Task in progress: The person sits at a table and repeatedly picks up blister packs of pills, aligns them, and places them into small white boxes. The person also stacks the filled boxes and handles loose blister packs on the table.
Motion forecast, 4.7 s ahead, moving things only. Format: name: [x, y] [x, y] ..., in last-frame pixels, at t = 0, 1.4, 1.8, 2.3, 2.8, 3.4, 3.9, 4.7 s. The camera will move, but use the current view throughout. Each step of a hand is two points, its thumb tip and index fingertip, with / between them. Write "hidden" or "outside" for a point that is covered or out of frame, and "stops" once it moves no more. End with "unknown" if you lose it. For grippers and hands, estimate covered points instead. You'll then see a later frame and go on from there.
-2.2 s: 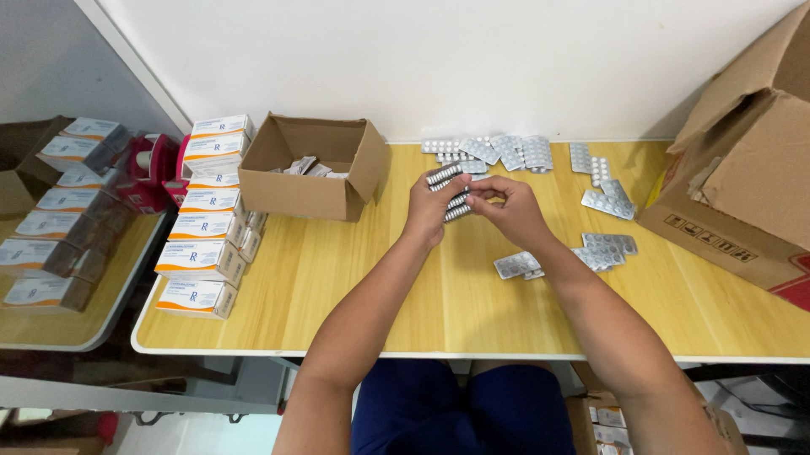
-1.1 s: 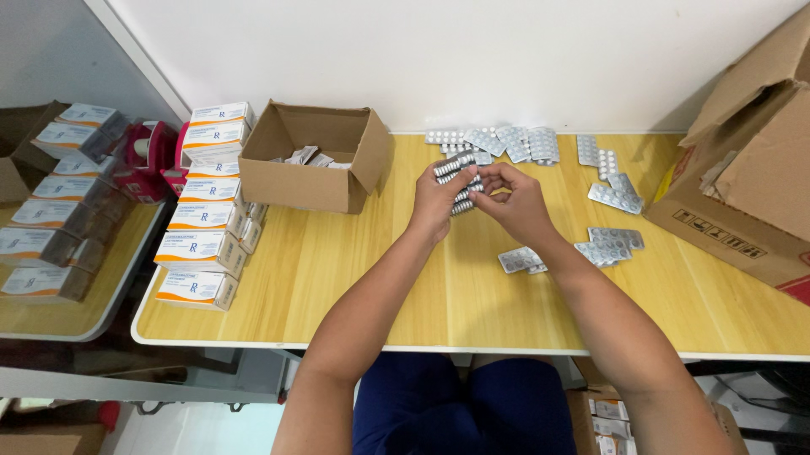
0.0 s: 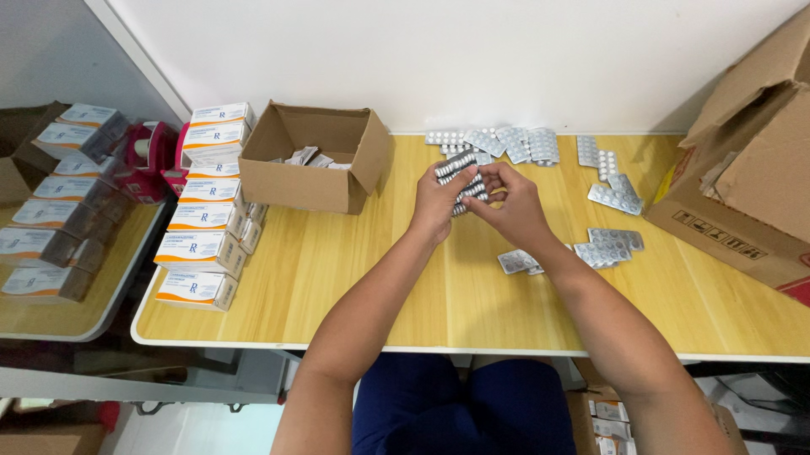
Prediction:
stack of silver blister packs: [461, 182] [456, 182] [449, 181] [475, 209] [463, 215] [468, 220] stops
single blister pack of white pills: hidden hidden [504, 184] [501, 191] [498, 201] stops
left hand: [470, 169]/[460, 165] [470, 167]/[460, 163] [464, 169]/[452, 163] [486, 194]/[490, 192] [482, 215]/[481, 210] [474, 237]/[476, 201] [471, 240]/[465, 206] [458, 240]/[464, 199]
right hand: [466, 199]/[476, 174] [469, 198]/[472, 176] [516, 190]/[516, 183] [466, 239]/[465, 169] [480, 246]/[464, 173] [477, 237]/[468, 209] [477, 230]/[475, 202] [477, 239]/[472, 201]

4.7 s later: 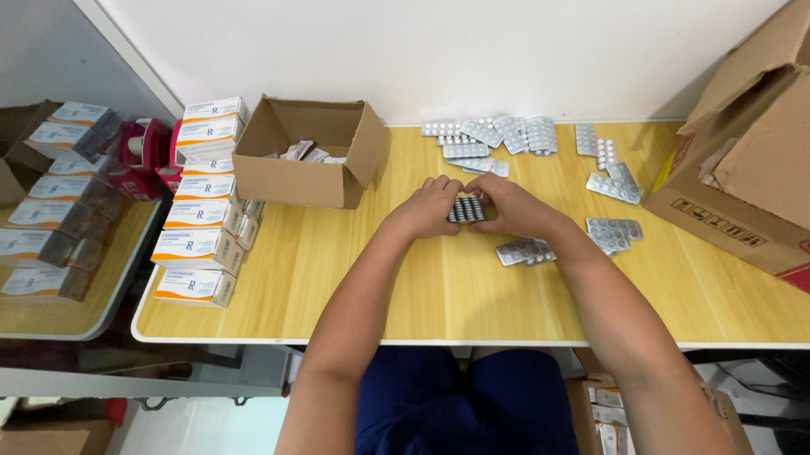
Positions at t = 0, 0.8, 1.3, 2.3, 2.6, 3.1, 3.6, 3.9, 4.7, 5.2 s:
stack of silver blister packs: [466, 209] [444, 226] [455, 218] stops
folded paper leaflet: hidden hidden hidden hidden hidden [319, 163] [482, 157] [480, 166] [401, 198] [401, 198]
large cardboard carton with red print: [744, 162] [744, 162] [744, 162] [744, 162] [744, 162] [744, 162] [744, 162] [744, 162] [744, 162] [589, 83]
left hand: [454, 232]/[459, 190] [397, 158]/[385, 125] [335, 145]/[333, 142] [329, 170]/[326, 166] [311, 149]/[320, 147] [323, 155]/[328, 154] [469, 166]/[464, 159] [474, 174]/[470, 156] [446, 105]/[446, 105] [552, 52]/[544, 36]
right hand: [472, 231]/[467, 192] [467, 253]/[453, 196] [465, 228]/[459, 187] [474, 216]/[468, 183] [474, 215]/[469, 184] [476, 213]/[474, 186] [477, 175]/[489, 145] [490, 169]/[492, 165] [733, 59]/[730, 58] [591, 58]/[606, 54]

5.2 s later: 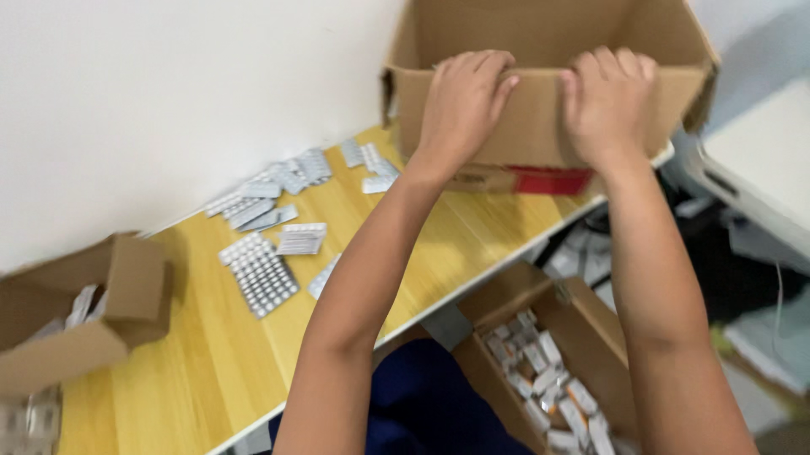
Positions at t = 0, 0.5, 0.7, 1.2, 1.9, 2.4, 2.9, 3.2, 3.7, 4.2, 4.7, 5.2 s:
small white and orange medicine box: hidden hidden hidden hidden [457, 245] [468, 245] [475, 220] [440, 221] [417, 182] [435, 181] [454, 180] [460, 190]
small white and orange medicine box: hidden hidden hidden hidden hidden [522, 182] [547, 198] [558, 206] [536, 136] [500, 147] [561, 176] [561, 176]
large cardboard carton with red print: [544, 101] [703, 166] stops
left hand: [523, 70]/[516, 56] [488, 220]/[490, 206] [472, 244]/[474, 234] [463, 257]/[464, 244] [462, 266]/[462, 225] [471, 272]/[467, 228] [487, 254]/[464, 206] [447, 245]/[442, 200] [408, 207]/[405, 171] [472, 201]/[463, 143] [442, 180]/[451, 167] [469, 197]/[459, 167]
right hand: [561, 76]/[575, 72] [508, 173]/[507, 167] [506, 227]/[502, 220] [507, 199]/[502, 185] [504, 203]/[510, 192] [515, 207]/[514, 191] [569, 193]/[558, 189] [581, 216]/[581, 201] [550, 133]/[546, 123] [510, 138]/[501, 137] [468, 196]/[472, 164] [479, 198]/[469, 175]

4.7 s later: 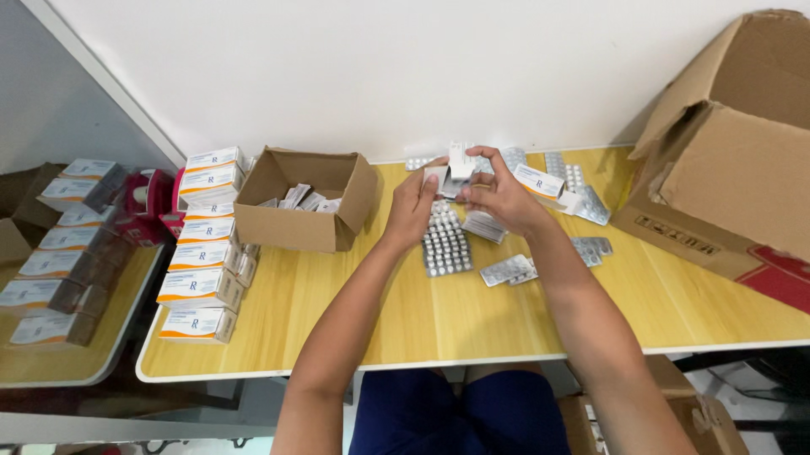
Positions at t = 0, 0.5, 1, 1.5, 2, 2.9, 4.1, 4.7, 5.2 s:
stack of silver blister packs: [444, 243] [444, 243] [444, 243] [444, 243] [444, 243] [444, 243] [444, 243] [457, 212] [446, 195]
single blister pack of white pills: hidden hidden hidden hidden hidden hidden [498, 199] [539, 188] [539, 188]
small white and orange medicine box: [451, 173] [457, 183] [441, 154] [421, 156] [431, 153] [440, 150] hidden [385, 163] [385, 163]
left hand: [437, 174]/[447, 159] [466, 190]/[455, 159] [453, 171]/[438, 143] [424, 163]/[412, 138] [442, 168]/[428, 140] [446, 179]/[435, 142] [456, 189]/[420, 135] [474, 246]/[455, 179] [443, 205]/[443, 190]
right hand: [466, 189]/[469, 155] [477, 191]/[466, 167] [473, 187]/[459, 178] [472, 187]/[466, 177] [455, 197]/[448, 182] [450, 197]/[450, 174] [499, 222]/[496, 189] [481, 198]/[474, 184] [474, 199]/[461, 176]

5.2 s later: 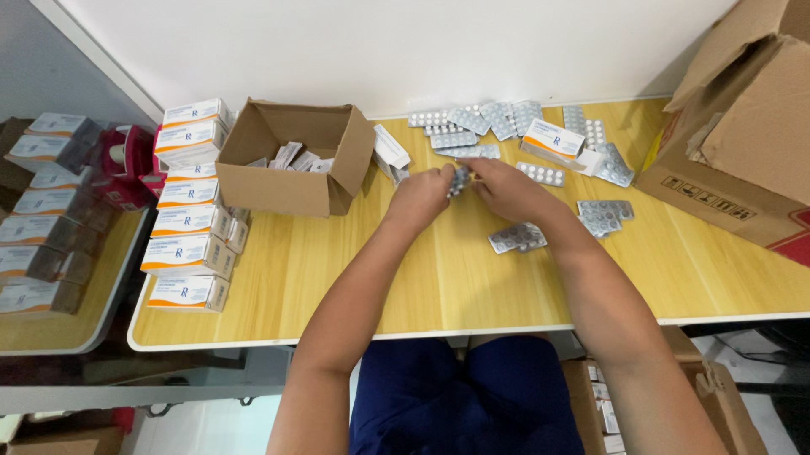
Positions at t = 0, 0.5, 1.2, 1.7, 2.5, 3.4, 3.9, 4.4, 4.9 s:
stack of silver blister packs: [456, 179] [438, 164] [405, 157] [414, 153] [433, 156] [437, 165] [453, 173] [450, 173] [444, 174]
left hand: [444, 191]/[443, 176] [444, 181]/[430, 160] [423, 158]/[412, 144] [426, 154]/[414, 139] [415, 158]/[430, 147] [466, 165]/[446, 137] [482, 183]/[468, 144] [481, 190]/[435, 117] [475, 184]/[455, 141]
right hand: [475, 186]/[462, 162] [451, 187]/[457, 159] [448, 228]/[442, 207] [450, 170]/[448, 158] [446, 168]/[452, 160] [468, 153]/[441, 151] [472, 152]/[444, 162] [475, 150]/[449, 163] [468, 155]/[437, 166]

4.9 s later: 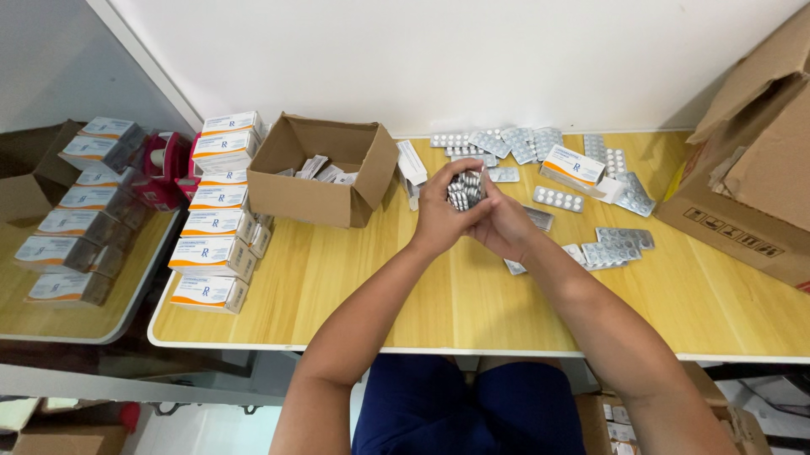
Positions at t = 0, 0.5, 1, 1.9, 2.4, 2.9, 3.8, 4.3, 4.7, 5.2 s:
stack of silver blister packs: [466, 191] [486, 205] [484, 207] [480, 206] [480, 204] [475, 201] [451, 186] [452, 185] stops
left hand: [495, 203]/[477, 161] [506, 220]/[513, 179] [497, 224]/[498, 181] [494, 233]/[465, 151] [492, 229]/[477, 157] [493, 215]/[477, 175] [471, 177]/[470, 168] [470, 177]/[469, 168] [471, 178]/[462, 169] [467, 174]/[458, 167]
right hand: [489, 175]/[457, 184] [484, 190]/[468, 198] [502, 165]/[492, 171] [465, 225]/[460, 190] [461, 215]/[466, 191] [473, 198]/[472, 175] [476, 192]/[477, 182] [481, 187]/[482, 178] [469, 202]/[477, 177] [466, 204]/[478, 175]

